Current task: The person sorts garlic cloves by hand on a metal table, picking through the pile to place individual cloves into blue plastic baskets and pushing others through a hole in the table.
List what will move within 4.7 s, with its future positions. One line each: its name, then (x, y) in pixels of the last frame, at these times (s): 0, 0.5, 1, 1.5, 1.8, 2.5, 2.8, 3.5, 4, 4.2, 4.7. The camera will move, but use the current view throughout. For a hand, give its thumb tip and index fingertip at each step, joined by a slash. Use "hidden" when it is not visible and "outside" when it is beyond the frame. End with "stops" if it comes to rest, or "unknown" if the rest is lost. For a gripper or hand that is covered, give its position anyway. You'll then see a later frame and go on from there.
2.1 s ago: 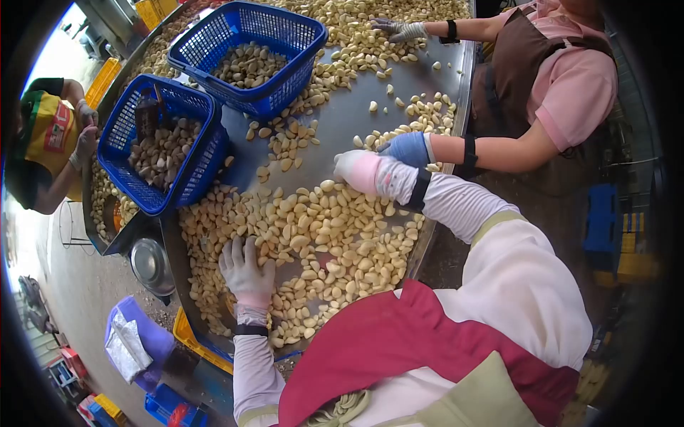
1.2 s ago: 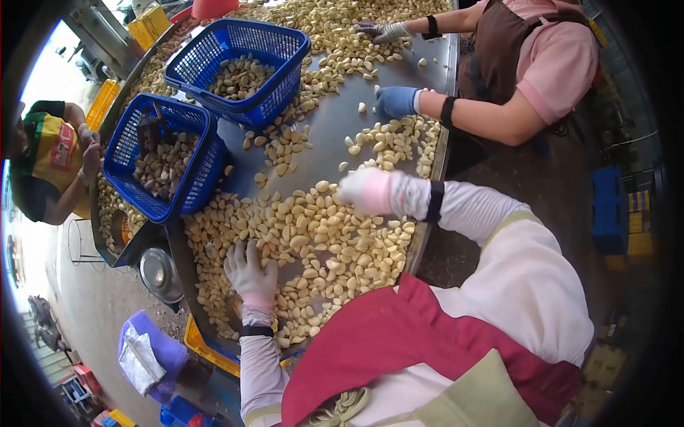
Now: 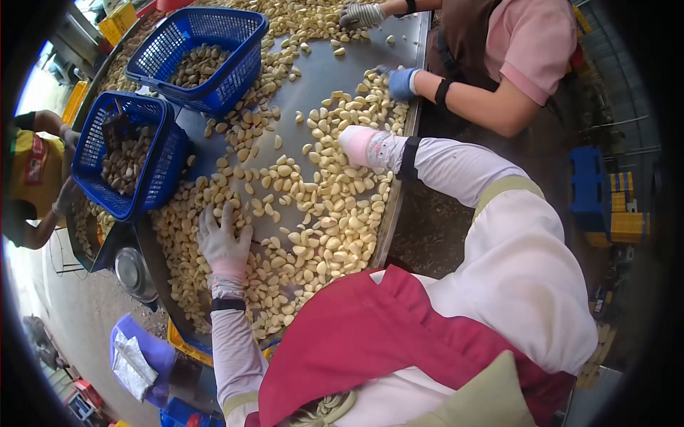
pile of garlic cloves: (289, 230) (283, 227) (270, 221) (235, 216) stops
garlic clove: hidden hidden hidden (312, 234) (299, 229) (255, 225) (264, 225) (243, 219) hidden hidden hidden
handful of garlic cloves: hidden hidden hidden hidden hidden hidden hidden hidden (295, 213) (236, 143) (263, 189)
left hand: (247, 229)/(228, 205) (248, 229)/(229, 205) (307, 231)/(306, 218) (311, 239)/(311, 230) (301, 235)/(299, 222) (249, 230)/(247, 217) (253, 224)/(258, 218) (239, 222)/(246, 219) (229, 212)/(228, 199) (274, 229)/(275, 220) (260, 231)/(259, 223)
right hand: (364, 163)/(358, 156) (324, 204)/(320, 203) (356, 204)/(348, 201) (358, 221)/(352, 216) (354, 222)/(351, 218) (272, 214)/(269, 217) (270, 219)/(271, 220) (243, 215)/(255, 230) (282, 195)/(286, 215) (216, 123)/(221, 141) (256, 196)/(243, 192)

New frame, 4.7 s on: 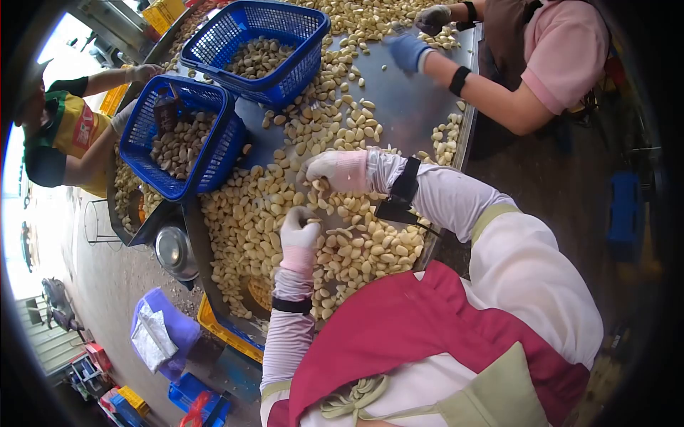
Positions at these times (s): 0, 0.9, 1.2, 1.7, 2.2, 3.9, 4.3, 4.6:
pile of garlic cloves: (299, 208) (299, 208) (299, 208) (299, 208) (299, 208) (299, 208) (298, 245) (273, 222)
garlic clove: (313, 221) (286, 213) (298, 210) (304, 210) (317, 209) (284, 256) hidden hidden
left hand: (313, 224)/(313, 216) (283, 213)/(295, 213) (286, 210)/(298, 209) (301, 215)/(306, 210) (308, 204)/(317, 203) (274, 252)/(284, 241) (309, 279)/(294, 241) (257, 274)/(242, 244)
right hand: (313, 190)/(301, 185) (290, 213)/(303, 215) (298, 203)/(302, 223) (310, 213)/(324, 222) (320, 202)/(328, 222) (410, 283)/(419, 287) (405, 261)/(386, 232) (295, 238)/(287, 231)

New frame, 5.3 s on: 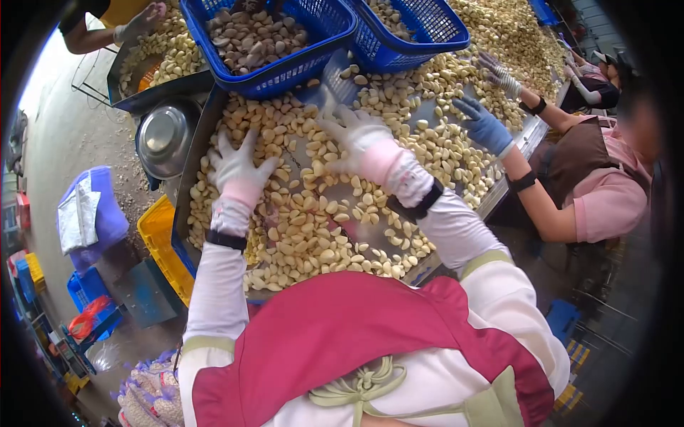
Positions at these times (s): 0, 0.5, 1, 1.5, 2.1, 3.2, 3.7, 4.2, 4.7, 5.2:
pile of garlic cloves: (305, 192) (311, 171) (312, 175) (302, 175) (293, 183) (287, 180) (287, 180) (297, 179) (300, 208) (269, 198)
left hand: (272, 163)/(254, 131) (329, 236)/(345, 207) (336, 181)/(343, 149) (272, 193)/(270, 163) (270, 192)/(258, 160) (287, 210)/(286, 208) (287, 208)/(283, 205) (291, 188)/(293, 164) (267, 216)/(266, 208) (227, 218)/(226, 215)
right hand: (332, 159)/(326, 121) (359, 159)/(355, 146) (350, 140)/(346, 131) (361, 115)/(356, 106) (322, 177)/(314, 173) (307, 184)/(301, 183) (303, 203)/(298, 197) (333, 163)/(328, 158) (368, 238)/(342, 189) (356, 113)/(365, 78)

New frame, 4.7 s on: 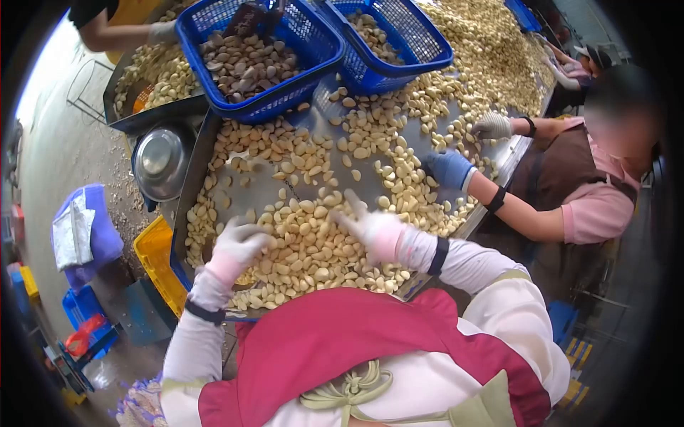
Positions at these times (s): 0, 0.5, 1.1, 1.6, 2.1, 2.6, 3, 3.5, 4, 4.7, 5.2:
pile of garlic cloves: (294, 230) (265, 222) (284, 217) (269, 216) (262, 224) (259, 217) (260, 211) (245, 204) stops
handful of garlic cloves: hidden hidden hidden hidden hidden hidden hidden hidden hidden (292, 214) (301, 185)
left hand: (262, 238)/(261, 230) (223, 240)/(222, 237) (265, 208)/(255, 181) (244, 197)/(237, 181) (267, 250)/(266, 243) (268, 284)/(266, 282) (269, 283)/(266, 280) (303, 235)/(300, 225) (248, 236)/(240, 237) (268, 202)/(260, 197) (236, 184)/(232, 182)
right hand: (361, 256)/(333, 210) (345, 137)/(353, 102) (364, 228)/(353, 219) (321, 275)/(315, 272) (323, 283)/(316, 280) (325, 248)/(324, 241) (319, 238)/(315, 233) (313, 212)/(313, 214) (253, 225)/(252, 221) (290, 187)/(282, 197) (294, 160)/(287, 160)

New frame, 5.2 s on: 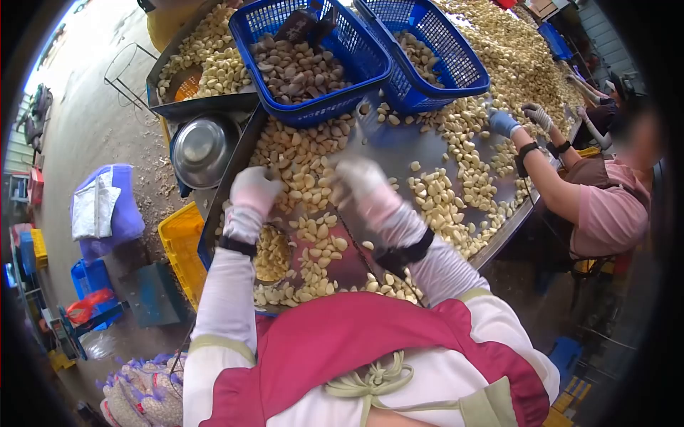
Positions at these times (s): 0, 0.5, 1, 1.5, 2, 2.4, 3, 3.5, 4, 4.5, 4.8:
pile of garlic cloves: (299, 192) (299, 192) (320, 185) (312, 239) (291, 255) (343, 255) (360, 246) stops
handful of garlic cloves: (341, 190) hidden hidden hidden hidden hidden hidden hidden (344, 197) (354, 197) (363, 198)
left hand: (276, 181)/(271, 180) (290, 210)/(287, 198) (296, 130)/(277, 119) (257, 235)/(260, 228) (263, 224)/(258, 229) (299, 201)/(302, 192) (351, 224)/(347, 213) (284, 188)/(282, 182) (306, 169)/(304, 160) (278, 151)/(275, 144) (299, 157)/(298, 151)
right hand: (338, 165)/(330, 165) (311, 211)/(307, 209) (366, 125)/(375, 111) (373, 248)/(348, 202) (410, 174)/(415, 162) (384, 191)/(402, 163) (365, 234)/(354, 223) (325, 197)/(326, 186) (337, 179)/(332, 189) (353, 178)/(343, 176) (365, 178)/(356, 176)

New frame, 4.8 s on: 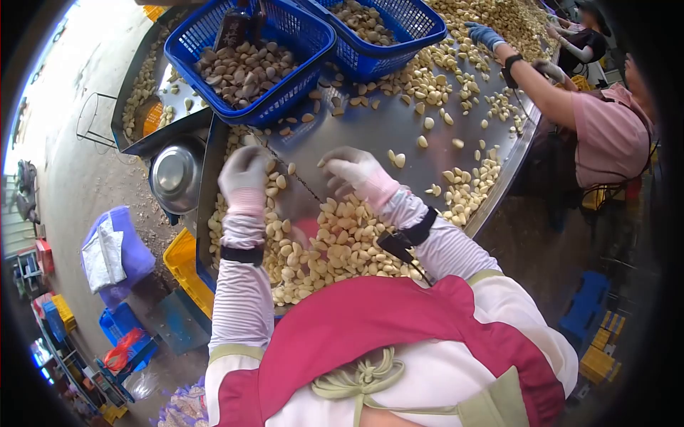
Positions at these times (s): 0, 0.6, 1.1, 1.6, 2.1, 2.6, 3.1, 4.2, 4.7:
pile of garlic cloves: (315, 243) (315, 243) (331, 213) (355, 202) (320, 208) (342, 201) (389, 218) (334, 191) (350, 187)
left hand: (264, 158)/(262, 152) (324, 174)/(318, 157) (330, 247)/(328, 235) (358, 204)/(363, 178) (307, 220)/(310, 213) (267, 207)/(271, 194) (349, 279)/(342, 261) (317, 216)/(320, 209) (338, 246)/(340, 241)
right hand: (334, 161)/(326, 160) (346, 165)/(338, 163) (390, 248)/(371, 244) (433, 182)/(425, 178) (386, 212)/(381, 208) (413, 139)/(400, 110) (452, 250)/(436, 203) (341, 200)/(335, 191) (375, 213)/(366, 209)

